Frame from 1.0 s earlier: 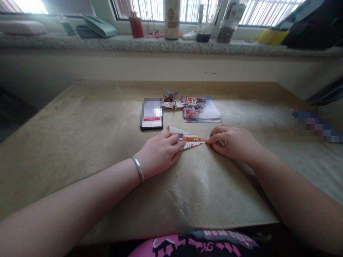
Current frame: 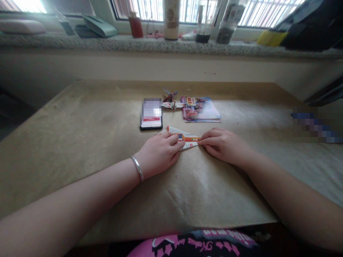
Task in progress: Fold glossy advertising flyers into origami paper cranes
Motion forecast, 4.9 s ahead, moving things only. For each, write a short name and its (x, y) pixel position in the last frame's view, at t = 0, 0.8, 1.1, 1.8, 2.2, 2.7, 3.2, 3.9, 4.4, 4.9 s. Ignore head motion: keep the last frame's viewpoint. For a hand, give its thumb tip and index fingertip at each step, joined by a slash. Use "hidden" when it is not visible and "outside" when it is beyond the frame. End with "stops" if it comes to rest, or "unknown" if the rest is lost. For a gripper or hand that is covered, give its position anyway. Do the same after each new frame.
left hand: (181, 151)/(185, 145) (182, 152)/(185, 145) (181, 152)/(185, 145) (180, 152)/(185, 145) (181, 152)/(185, 145) (174, 157)/(181, 148) (172, 156)/(178, 151) (177, 145)/(185, 142) (175, 151)/(186, 150) (176, 152)/(185, 150)
right hand: (205, 145)/(197, 147) (199, 149)/(188, 151) (208, 147)/(199, 149) (216, 141)/(209, 143) (202, 149)/(191, 150) (198, 152)/(185, 152) (191, 155)/(178, 153) (196, 150)/(186, 150) (197, 150)/(188, 151) (197, 150)/(188, 151)

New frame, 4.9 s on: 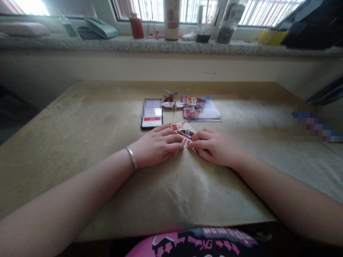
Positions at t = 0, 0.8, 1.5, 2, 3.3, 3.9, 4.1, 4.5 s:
left hand: (177, 151)/(186, 148) (168, 150)/(177, 148) (158, 148)/(169, 149) (171, 149)/(178, 148) (167, 147)/(172, 150) (167, 146)/(170, 150) (172, 143)/(175, 142) (176, 142)/(179, 140)
right hand: (198, 148)/(189, 150) (198, 148)/(190, 150) (199, 148)/(191, 150) (198, 149)/(188, 149) (222, 151)/(212, 155) (221, 145)/(218, 153) (205, 140)/(201, 137) (198, 137)/(195, 131)

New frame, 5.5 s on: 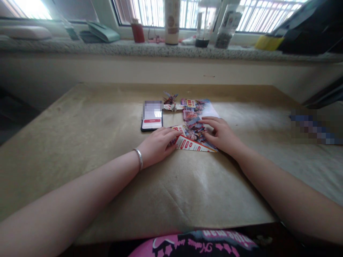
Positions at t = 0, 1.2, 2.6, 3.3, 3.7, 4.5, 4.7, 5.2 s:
folded glossy flyer sheet: (191, 136) (193, 136) (186, 132) (183, 131) (184, 132) (186, 132) (186, 133) (185, 140)
left hand: (176, 144)/(182, 135) (179, 142)/(186, 139) (167, 139)/(165, 141) (172, 138)/(168, 131) (168, 138)/(167, 134) (169, 139)/(170, 127) (169, 139)/(170, 138) (171, 144)/(176, 143)
right hand: (204, 132)/(197, 123) (205, 130)/(211, 121) (208, 138)/(205, 141) (195, 138)/(203, 137) (201, 138)/(204, 136) (205, 137)/(205, 136) (207, 143)/(207, 144) (202, 148)/(201, 148)

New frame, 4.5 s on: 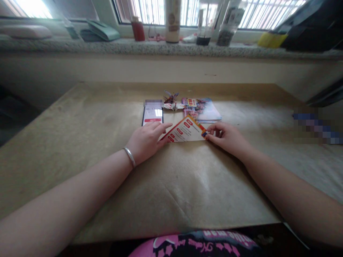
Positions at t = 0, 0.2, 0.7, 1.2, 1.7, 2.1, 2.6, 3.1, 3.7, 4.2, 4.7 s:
folded glossy flyer sheet: (186, 131) (187, 132) (185, 139) (182, 134) stops
left hand: (169, 138)/(170, 126) (169, 138)/(170, 137) (171, 144)/(176, 142) (175, 153)/(177, 152) (177, 158)/(177, 154) (182, 160)/(179, 154) (175, 144)/(172, 148) (173, 141)/(168, 144) (172, 140)/(168, 142) (172, 139)/(167, 143) (175, 144)/(171, 146)
right hand: (206, 136)/(206, 135) (208, 142)/(208, 143) (203, 147)/(202, 148) (200, 146)/(197, 147) (197, 150)/(190, 148) (196, 148)/(191, 149) (197, 150)/(191, 150) (197, 145)/(192, 146) (197, 144)/(189, 143) stops

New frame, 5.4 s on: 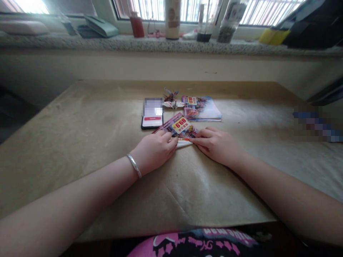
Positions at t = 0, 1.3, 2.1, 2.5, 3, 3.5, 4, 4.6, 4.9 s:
left hand: (176, 147)/(175, 143) (179, 149)/(182, 143) (178, 149)/(182, 144) (177, 149)/(181, 144) (177, 149)/(182, 144) (177, 150)/(182, 144) (177, 150)/(181, 145) (175, 152)/(180, 145) (170, 151)/(172, 148)
right hand: (196, 144)/(190, 142) (203, 141)/(195, 140) (209, 142)/(203, 144) (214, 141)/(207, 144) (208, 142)/(203, 142) (203, 145)/(195, 145) (195, 149)/(184, 149) (209, 144)/(202, 146) (214, 142)/(208, 144)

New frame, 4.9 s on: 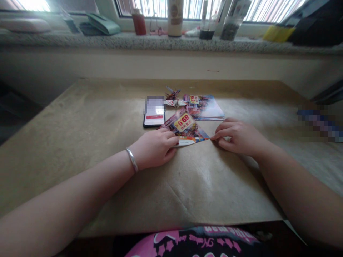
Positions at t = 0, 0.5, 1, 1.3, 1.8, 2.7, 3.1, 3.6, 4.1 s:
left hand: (175, 148)/(177, 145) (172, 148)/(178, 146) (167, 147)/(182, 145) (166, 147)/(181, 146) (164, 148)/(180, 146) (158, 143)/(175, 148) (158, 144)/(174, 149) (164, 152)/(178, 152) (173, 156)/(183, 148)
right hand: (219, 140)/(213, 142) (213, 141)/(204, 142) (200, 147)/(188, 148) (195, 150)/(181, 150) (190, 151)/(176, 150) (187, 153)/(172, 151) (182, 155)/(166, 153) (206, 144)/(195, 148) (196, 148)/(185, 149)

